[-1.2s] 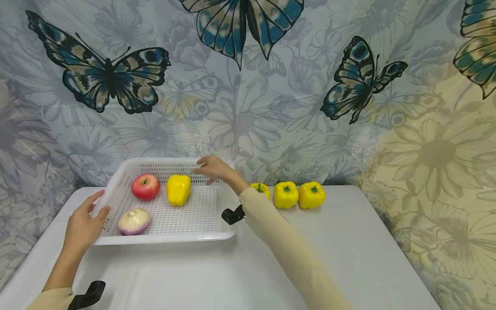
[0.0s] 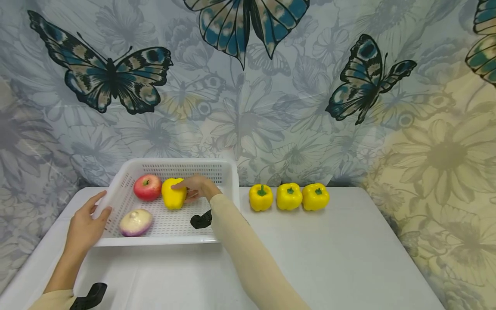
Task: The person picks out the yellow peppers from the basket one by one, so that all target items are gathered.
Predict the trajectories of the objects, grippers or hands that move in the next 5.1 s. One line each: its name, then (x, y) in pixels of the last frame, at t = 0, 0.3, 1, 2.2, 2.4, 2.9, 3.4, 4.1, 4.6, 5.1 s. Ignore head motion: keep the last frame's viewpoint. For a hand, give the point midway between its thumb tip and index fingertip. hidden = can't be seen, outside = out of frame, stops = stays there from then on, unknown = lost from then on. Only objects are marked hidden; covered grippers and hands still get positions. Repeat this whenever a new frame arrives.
yellow bell pepper: (174, 194) (174, 197) (179, 197) (203, 185) (208, 186) (218, 185) (238, 180) (279, 173) (302, 174) (327, 176)
right hand: (181, 189) (180, 193) (181, 192) (206, 183) (209, 184) (220, 184) (240, 180) (282, 173) (307, 174) (333, 176)

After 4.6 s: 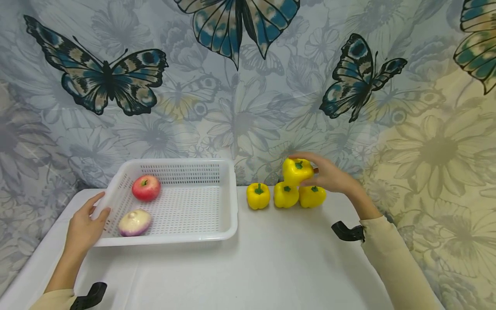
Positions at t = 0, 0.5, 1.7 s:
yellow bell pepper: (297, 171) (322, 173) (337, 193)
right hand: (302, 171) (328, 174) (344, 192)

